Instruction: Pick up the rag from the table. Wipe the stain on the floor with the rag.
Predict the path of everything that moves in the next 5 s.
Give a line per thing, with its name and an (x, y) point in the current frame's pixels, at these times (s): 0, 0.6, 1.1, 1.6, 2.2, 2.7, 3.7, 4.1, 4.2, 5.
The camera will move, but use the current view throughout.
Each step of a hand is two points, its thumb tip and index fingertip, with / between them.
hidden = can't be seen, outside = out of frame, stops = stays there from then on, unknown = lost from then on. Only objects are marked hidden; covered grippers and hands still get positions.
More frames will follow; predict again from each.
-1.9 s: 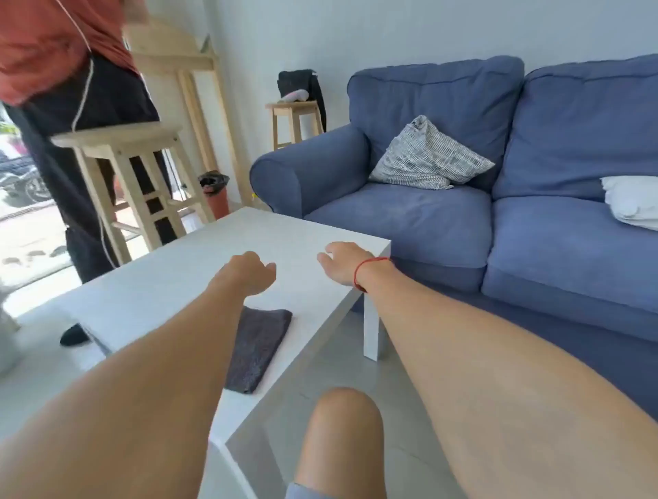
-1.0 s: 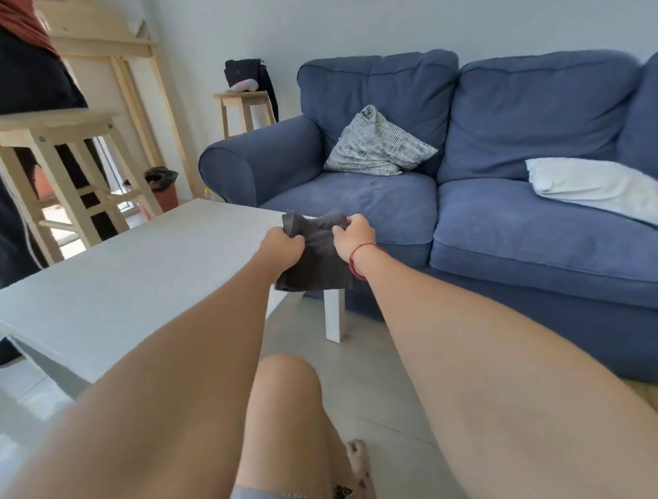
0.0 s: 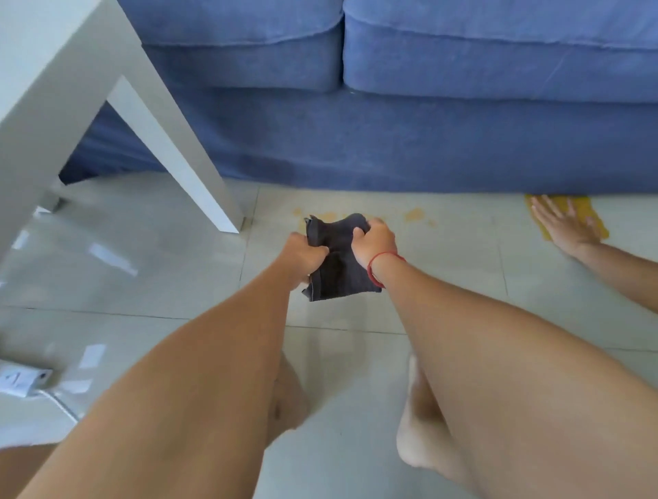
dark gray rag: (341, 258) (343, 264) (346, 255) (342, 263) (310, 243) (349, 237) (306, 231) (330, 248) (340, 240) (351, 256)
left hand: (324, 251)/(325, 252) (292, 250)/(265, 239) (291, 250)/(265, 238) (276, 248)/(251, 235) (269, 252)/(250, 239) (262, 253)/(242, 239) (261, 254)/(242, 241) (249, 255)/(233, 240) (249, 256)/(235, 242) (273, 242)/(255, 227)
right hand: (360, 228)/(364, 226) (320, 263)/(333, 237) (326, 251)/(333, 232) (325, 268)/(325, 252) (288, 248)/(291, 231) (327, 233)/(334, 216) (283, 232)/(286, 214) (312, 252)/(312, 238) (321, 241)/(324, 226) (336, 260)/(334, 249)

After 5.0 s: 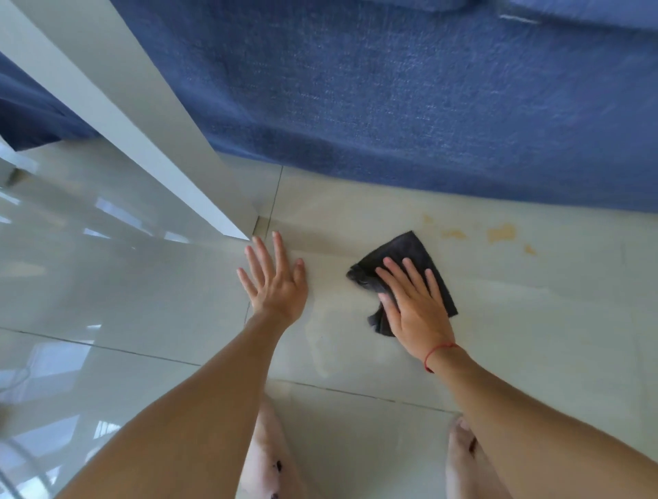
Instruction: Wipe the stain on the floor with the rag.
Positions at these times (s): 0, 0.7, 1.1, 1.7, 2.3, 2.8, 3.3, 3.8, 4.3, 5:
dark gray rag: (404, 284) (379, 271) (402, 222) (441, 248) (434, 277) (434, 244) (493, 256) (475, 272) (492, 239) (525, 252)
left hand: (296, 259)/(272, 233) (307, 265)/(283, 240) (302, 261)/(282, 234) (303, 261)/(283, 235) (355, 252)/(340, 223) (353, 254)/(340, 226) (388, 251)/(373, 222) stops
right hand: (385, 294)/(381, 272) (357, 286)/(353, 263) (376, 215)/(382, 196) (420, 252)/(422, 229) (417, 290)/(414, 266) (404, 247)/(407, 223) (471, 248)/(478, 227) (456, 277)/(453, 255) (466, 225)/(480, 208) (501, 237)/(514, 219)

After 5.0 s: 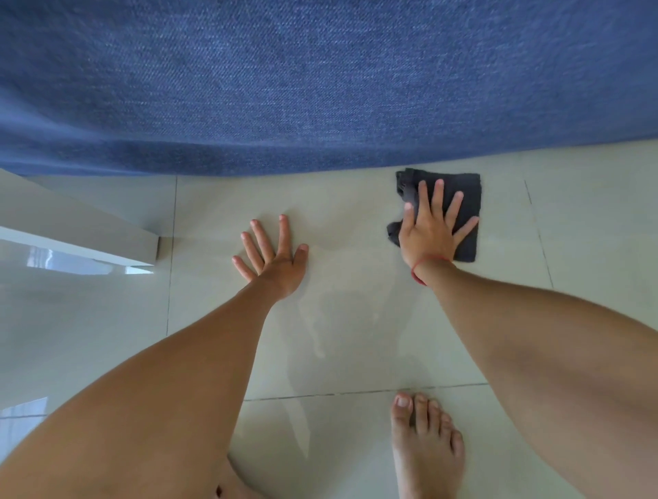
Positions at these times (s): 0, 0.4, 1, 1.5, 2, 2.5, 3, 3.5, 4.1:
dark gray rag: (438, 215) (380, 244) (379, 208) (339, 251) (322, 216) (339, 244) (243, 263) (429, 245) (328, 245)
left hand: (303, 244)/(284, 216) (305, 245)/(284, 217) (244, 253)/(223, 229) (223, 271)/(199, 249) (197, 279)/(173, 260) (174, 293)/(145, 274) (176, 291)/(153, 273) (266, 255)/(237, 234) (258, 235)/(256, 246)
right hand: (411, 205)/(423, 183) (356, 256)/(354, 232) (350, 207)/(359, 182) (326, 271)/(318, 251) (290, 220)/(297, 195) (322, 257)/(317, 233) (214, 291)/(213, 264) (408, 243)/(416, 221) (313, 236)/(324, 216)

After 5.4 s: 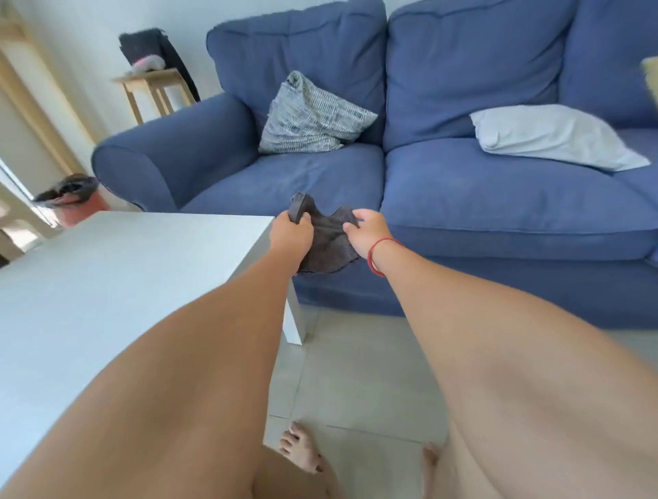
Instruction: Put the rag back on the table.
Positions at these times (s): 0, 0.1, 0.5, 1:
dark gray rag: (326, 238) (284, 244) (112, 323) (129, 332)
left hand: (304, 213)/(305, 218) (258, 225)/(261, 225) (79, 311)/(47, 314) (118, 320)/(110, 302)
right hand: (342, 226)/(347, 219) (303, 232)/(306, 223) (133, 289)/(148, 277) (144, 300)/(139, 294)

